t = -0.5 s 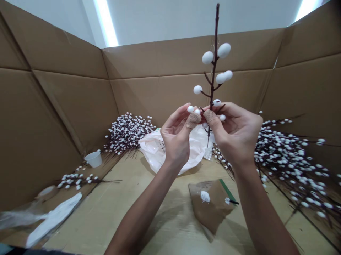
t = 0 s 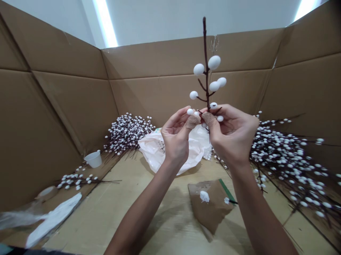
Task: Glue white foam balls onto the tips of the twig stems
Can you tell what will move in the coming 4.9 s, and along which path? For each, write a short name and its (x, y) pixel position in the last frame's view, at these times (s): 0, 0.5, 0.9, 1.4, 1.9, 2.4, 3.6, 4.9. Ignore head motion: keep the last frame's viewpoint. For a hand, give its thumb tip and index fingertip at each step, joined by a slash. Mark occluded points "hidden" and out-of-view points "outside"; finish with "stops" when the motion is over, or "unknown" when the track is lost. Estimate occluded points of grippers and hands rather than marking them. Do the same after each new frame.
brown twig stem with white balls: (208, 96) (206, 98) (208, 96) (201, 100) (201, 101) (201, 102) (201, 107) (200, 108)
white foam ball with dark hole: (214, 106) (212, 107) (213, 105) (209, 108) (208, 108) (208, 107) (207, 109) (206, 110)
left hand: (198, 116)/(188, 109) (198, 117)/(189, 110) (191, 113)/(190, 111) (188, 111)/(190, 112) (188, 110)/(192, 114) (190, 111)/(192, 114) (194, 115)/(192, 113) (195, 117)/(192, 115)
right hand: (203, 114)/(202, 115) (202, 115)/(202, 116) (202, 114)/(201, 117) (200, 118)/(198, 119) (201, 119)/(200, 119) (201, 119)/(199, 118) (203, 122)/(198, 120) (206, 120)/(198, 117)

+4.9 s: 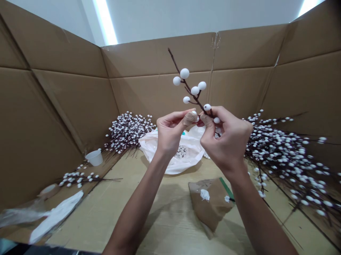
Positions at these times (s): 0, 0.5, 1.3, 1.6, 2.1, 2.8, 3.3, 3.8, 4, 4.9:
left hand: (195, 115)/(193, 113) (196, 114)/(196, 112) (197, 118)/(196, 114) (197, 117)/(196, 113) (196, 113)/(195, 114) (198, 112)/(197, 114) (200, 113)/(199, 115) (197, 113)/(197, 113) (195, 113)/(196, 115) (192, 111)/(192, 114)
right hand: (207, 118)/(199, 115) (209, 118)/(202, 114) (207, 121)/(200, 116) (208, 122)/(201, 116) (206, 122)/(198, 117) (207, 119)/(200, 113) (207, 118)/(200, 113) (204, 118)/(200, 115) (200, 117)/(198, 118) (196, 115)/(197, 118)

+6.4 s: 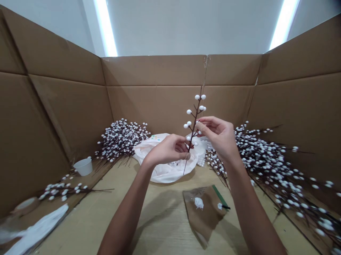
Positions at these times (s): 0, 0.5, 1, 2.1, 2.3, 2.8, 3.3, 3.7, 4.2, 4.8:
brown twig stem with white balls: (194, 124) (186, 132) (184, 134) (188, 136) (187, 135) (187, 136) (187, 136) (186, 136) (185, 136) (180, 135)
white foam ball with dark hole: (198, 123) hidden hidden (191, 137) (190, 136) (192, 136) (191, 135) (190, 133) (191, 135) (201, 126)
left hand: (192, 156)/(194, 152) (192, 142)/(189, 127) (193, 141)/(186, 127) (197, 147)/(187, 126) (196, 145)/(183, 125) (197, 146)/(183, 128) (197, 146)/(188, 127) (195, 145)/(186, 126) (194, 147)/(186, 126) (184, 142)/(179, 116)
right hand: (196, 124)/(196, 122) (188, 134)/(187, 134) (185, 135)/(183, 134) (190, 140)/(189, 135) (192, 137)/(188, 133) (191, 140)/(190, 136) (189, 136)/(188, 136) (189, 136)/(189, 135) (189, 137)/(188, 136) (201, 129)/(200, 126)

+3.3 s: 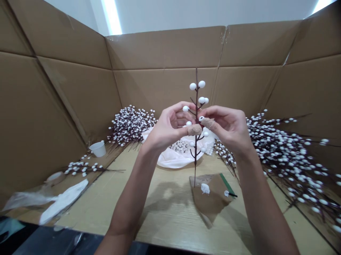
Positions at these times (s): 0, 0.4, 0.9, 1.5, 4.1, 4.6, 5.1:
brown twig stem with white balls: (197, 120) (196, 120) (195, 120) (189, 119) (173, 110) (197, 117) (204, 119)
white foam ball with dark hole: (201, 119) (201, 118) (201, 119) (215, 109) hidden hidden hidden
left hand: (208, 131)/(198, 111) (207, 130)/(196, 109) (205, 132)/(196, 109) (194, 127)/(188, 98) (177, 121)/(175, 117) (201, 130)/(197, 122) (204, 131)/(206, 123)
right hand: (200, 120)/(198, 121) (199, 121)/(199, 119) (200, 121)/(199, 121) (215, 112)/(213, 109) unknown

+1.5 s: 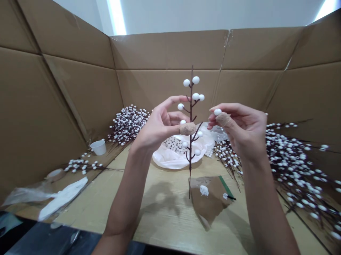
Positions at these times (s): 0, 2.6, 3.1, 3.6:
brown twig stem with white balls: (191, 120) (176, 111) (200, 119) (206, 121)
left hand: (196, 129)/(191, 100) (180, 122)/(178, 118) (203, 132)/(200, 124) (206, 133)/(208, 125)

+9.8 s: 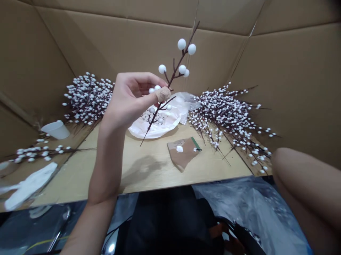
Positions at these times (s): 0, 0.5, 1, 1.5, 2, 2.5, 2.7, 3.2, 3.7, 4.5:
brown twig stem with white balls: (168, 86) (171, 90) (170, 87) (180, 93) (180, 92) (170, 90) (161, 82) (146, 75) (146, 80) (159, 81)
small black glue stick applicator: (199, 149) (199, 149) (199, 149) (201, 149) (204, 150) (214, 137) hidden hidden (191, 52) (205, 48)
left hand: (177, 95)/(170, 91) (179, 97)/(173, 95) (176, 97)/(171, 93) (183, 103)/(181, 98) (183, 102)/(180, 98) (176, 97)/(173, 96) (167, 90)/(163, 88) (151, 78)/(148, 75) (147, 71)/(147, 71) (162, 78)/(160, 80)

